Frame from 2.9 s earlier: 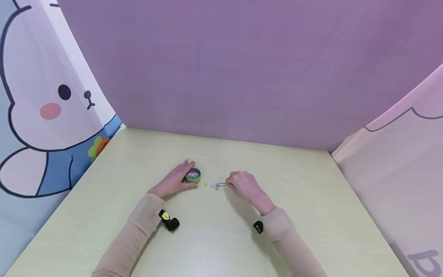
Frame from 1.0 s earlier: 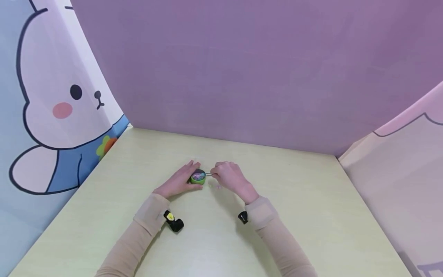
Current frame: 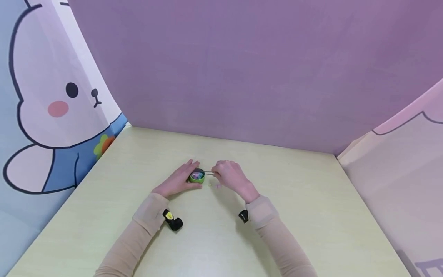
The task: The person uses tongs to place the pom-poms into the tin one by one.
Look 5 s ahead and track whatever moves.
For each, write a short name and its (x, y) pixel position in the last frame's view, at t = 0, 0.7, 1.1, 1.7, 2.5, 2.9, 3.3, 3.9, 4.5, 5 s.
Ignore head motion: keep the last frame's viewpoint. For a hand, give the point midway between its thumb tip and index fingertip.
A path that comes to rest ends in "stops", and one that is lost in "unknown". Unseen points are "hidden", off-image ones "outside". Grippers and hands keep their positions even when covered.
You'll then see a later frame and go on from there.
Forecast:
metal tweezers: (210, 173) (222, 179) (225, 184) (225, 185) (225, 184) (224, 181) (219, 177) (210, 175) stops
pink pom-pom: (219, 185) (219, 185) (219, 185) (219, 185) (219, 184) (218, 181) (213, 177) (203, 175) (201, 175) hidden
right hand: (212, 175) (227, 181) (229, 185) (229, 186) (228, 184) (227, 181) (221, 178) (212, 175) stops

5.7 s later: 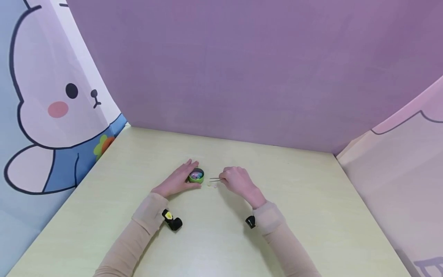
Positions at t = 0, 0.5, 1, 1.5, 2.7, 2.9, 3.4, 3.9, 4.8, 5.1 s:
metal tweezers: (217, 179) (221, 184) (221, 185) (222, 185) (219, 182) (219, 179) (216, 177) (212, 175) stops
pink pom-pom: (215, 185) (215, 185) (215, 185) (215, 187) (213, 182) (213, 180) (210, 178) (206, 175) (200, 174) hidden
right hand: (219, 181) (224, 184) (224, 186) (224, 186) (222, 182) (222, 181) (219, 178) (214, 176) stops

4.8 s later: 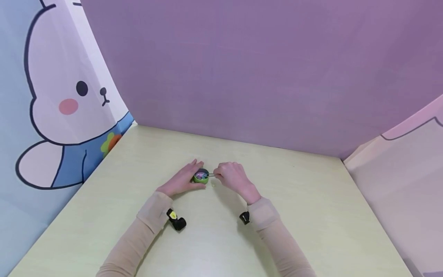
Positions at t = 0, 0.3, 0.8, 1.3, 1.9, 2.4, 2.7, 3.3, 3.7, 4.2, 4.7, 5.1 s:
metal tweezers: (213, 175) (215, 176) (218, 178) (219, 183) (219, 185) (220, 184) (221, 182) (222, 179) (221, 178) (218, 176) (216, 175) (214, 175)
pale yellow pom-pom: (213, 185) (213, 185) (213, 185) (213, 185) (213, 185) (213, 184) (214, 183) (215, 179) (214, 178) (212, 176) (209, 176) (207, 175)
right hand: (214, 176) (217, 177) (222, 180) (224, 184) (222, 185) (223, 184) (223, 182) (224, 179) (224, 179) (222, 177) (219, 176) (216, 176)

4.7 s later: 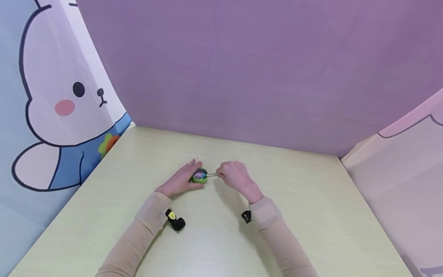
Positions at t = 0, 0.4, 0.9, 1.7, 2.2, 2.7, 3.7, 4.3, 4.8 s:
metal tweezers: (214, 175) (212, 175) (210, 174) (210, 173) (215, 174) (227, 176) (242, 175) (246, 181) (246, 182)
right hand: (218, 176) (215, 175) (213, 176) (213, 174) (219, 175) (228, 177) (243, 181) (247, 187) (250, 189)

